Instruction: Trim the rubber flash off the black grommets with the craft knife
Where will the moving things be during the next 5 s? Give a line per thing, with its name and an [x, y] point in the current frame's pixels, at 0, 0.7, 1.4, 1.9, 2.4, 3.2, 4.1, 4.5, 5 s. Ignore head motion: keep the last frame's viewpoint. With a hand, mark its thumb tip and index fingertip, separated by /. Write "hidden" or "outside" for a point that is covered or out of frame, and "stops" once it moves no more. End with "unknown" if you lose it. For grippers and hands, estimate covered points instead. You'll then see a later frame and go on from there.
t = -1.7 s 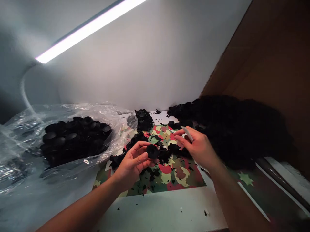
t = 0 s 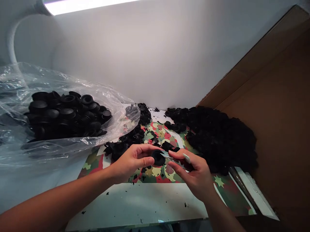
black rubber grommet: [158, 158] [158, 159] [158, 160] [159, 161] [137, 128] hidden hidden hidden hidden
black rubber grommet: [167, 146] [167, 146] [167, 146] [167, 146] [167, 146] [160, 147] [154, 143] [153, 141] [153, 140]
white craft knife: [186, 158] [183, 165] [179, 171] [199, 154] [192, 166] [161, 139] [190, 149] [179, 160] [180, 159]
metal snips with dark red handle: [178, 162] [176, 162] [171, 161] [182, 155] [195, 175] [215, 179] stops
left hand: [157, 160]/[162, 152] [157, 159]/[163, 153] [158, 160]/[164, 154] [158, 161]/[164, 154] [136, 133]/[153, 127] [154, 148]/[161, 136] [153, 142]/[144, 146] [152, 141]/[144, 143] [150, 140]/[145, 141]
right hand: [170, 162]/[168, 155] [171, 162]/[169, 158] [173, 162]/[167, 158] [177, 155]/[177, 153] [187, 172]/[189, 167] [156, 143]/[159, 146] [179, 135]/[163, 135] [158, 146]/[159, 150] [160, 145]/[161, 150]

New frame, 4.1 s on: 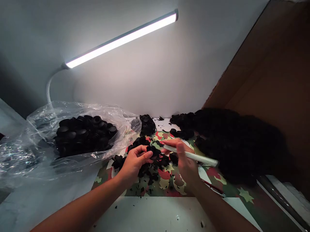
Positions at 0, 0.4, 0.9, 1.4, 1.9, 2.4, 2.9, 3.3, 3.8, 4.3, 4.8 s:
black rubber grommet: [152, 152] [151, 150] [151, 150] [151, 151] [154, 151] [150, 150] [153, 154] [152, 155] [150, 158] [152, 160] [153, 158]
white craft knife: [190, 155] [181, 168] [182, 168] [175, 172] [183, 151] [188, 161] [166, 164] [171, 163] [167, 166] [172, 148] [179, 147]
left hand: [154, 152]/[147, 156] [152, 150]/[146, 153] [151, 150]/[147, 151] [153, 153]/[151, 156] [153, 153]/[153, 153] [154, 154]/[153, 144] [158, 162]/[156, 147] [154, 160]/[157, 151] [159, 161]/[158, 160] [159, 163]/[159, 162] [157, 159]/[156, 159]
right hand: [177, 142]/[163, 143] [159, 155]/[160, 159] [160, 154]/[162, 159] [158, 154]/[157, 158] [170, 145]/[171, 149] [164, 152]/[167, 159] [156, 156]/[155, 153] [156, 156]/[155, 153] [154, 159]/[152, 156] [162, 151]/[161, 157] [166, 145]/[166, 150]

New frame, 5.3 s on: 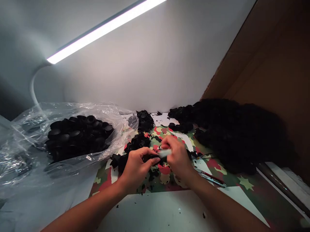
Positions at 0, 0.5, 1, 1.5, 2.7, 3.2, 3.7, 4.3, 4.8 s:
black rubber grommet: [152, 158] [150, 152] [151, 151] [146, 150] [150, 153] [149, 152] [148, 156] [154, 155] [148, 151]
white craft knife: [165, 153] [167, 146] [165, 150] [175, 132] [168, 147] [167, 142] [159, 150] [160, 139] [169, 137]
left hand: [158, 160]/[158, 160] [152, 151]/[151, 150] [153, 154]/[149, 148] [145, 144]/[145, 145] [156, 156]/[156, 151] [157, 156]/[153, 152] [158, 160]/[154, 159] [159, 159]/[156, 160] [154, 155]/[149, 147]
right hand: [168, 147]/[166, 149] [157, 146]/[158, 153] [157, 147]/[160, 152] [177, 135]/[177, 139] [154, 150]/[152, 151] [153, 154]/[152, 151] [155, 153]/[155, 158] [163, 148]/[162, 149] [163, 140]/[165, 147]

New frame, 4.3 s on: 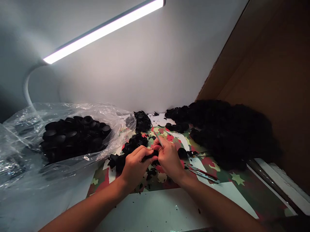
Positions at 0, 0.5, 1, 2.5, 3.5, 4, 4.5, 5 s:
black rubber grommet: [152, 154] [146, 150] [147, 151] [148, 152] [150, 152] [149, 151] [145, 147] [147, 152]
white craft knife: [158, 138] [166, 137] [161, 150] [174, 138] [171, 137] [171, 137] [203, 170] [214, 159]
metal snips with dark red handle: [203, 174] [203, 174] [203, 174] [203, 174] [203, 174] [203, 174] [204, 173] [199, 163]
left hand: [157, 157]/[154, 158] [152, 153]/[147, 146] [154, 157]/[145, 148] [152, 160]/[145, 146] [153, 157]/[149, 149] [150, 154]/[149, 145] [140, 147]/[147, 139] [150, 160]/[151, 141]
right hand: [161, 147]/[159, 148] [161, 140]/[163, 147] [152, 151]/[150, 155] [167, 140]/[165, 142] [155, 149]/[156, 156] [155, 146]/[155, 154] [205, 176]/[203, 175] [200, 165]/[197, 165]

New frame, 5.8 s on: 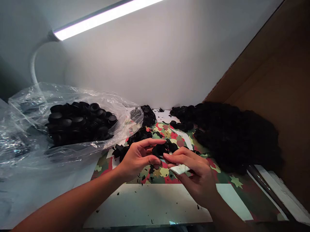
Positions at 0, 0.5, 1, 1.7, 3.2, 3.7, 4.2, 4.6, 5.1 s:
white craft knife: [180, 169] [181, 170] [182, 164] [177, 173] [171, 178] [171, 179] [170, 182] [174, 182] [186, 169]
metal snips with dark red handle: [186, 173] [168, 164] [180, 169] [182, 176] [163, 162] [162, 163] [162, 163] [165, 162] [189, 174]
left hand: [162, 160]/[164, 142] [163, 161]/[164, 144] [160, 157]/[162, 144] [161, 159]/[163, 144] [161, 160]/[159, 147] [160, 159]/[158, 149] [161, 159]/[160, 149] [162, 159]/[163, 148] [161, 159]/[160, 148]
right hand: [172, 165]/[163, 156] [170, 166]/[162, 158] [167, 164]/[161, 158] [168, 167]/[161, 158] [168, 168]/[161, 158] [166, 169]/[160, 158] [168, 169]/[161, 160] [169, 169]/[163, 159] [175, 164]/[170, 155]

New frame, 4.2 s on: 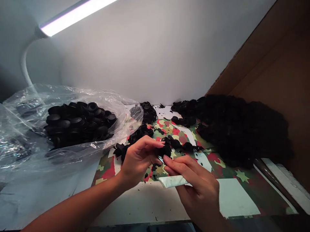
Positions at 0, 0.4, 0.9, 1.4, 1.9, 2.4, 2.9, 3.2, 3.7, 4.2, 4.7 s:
black rubber grommet: [164, 151] [165, 151] [165, 151] [163, 150] [164, 150] [158, 146] [131, 118] hidden hidden hidden hidden
black rubber grommet: [188, 148] [188, 148] [188, 148] [188, 148] [188, 148] [188, 148] [189, 146] [188, 145] [159, 140] [155, 139] [155, 143]
white craft knife: [173, 181] [177, 181] [190, 168] [210, 152] [210, 157] [204, 136] [187, 133] [185, 136] [175, 144] [188, 153] [181, 163]
metal snips with dark red handle: [164, 162] [167, 162] [193, 174] [214, 162] [213, 166] [216, 166] [221, 167] stops
left hand: [162, 158]/[161, 147] [164, 158]/[164, 146] [162, 157]/[162, 146] [160, 153]/[156, 153] [162, 155]/[157, 145] [158, 152]/[155, 131] [127, 126]/[133, 110] [113, 108]/[113, 101] [161, 139]/[155, 138] [157, 139]/[151, 134] [159, 141]/[153, 137]
right hand: [170, 167]/[163, 158] [172, 167]/[165, 157] [178, 162]/[172, 153] [203, 155]/[200, 150] [205, 163]/[207, 161] [193, 136]/[187, 136] [185, 140]/[187, 141] [187, 143]/[185, 144] [167, 140]/[163, 146] [166, 141]/[168, 146] [165, 145]/[161, 146]

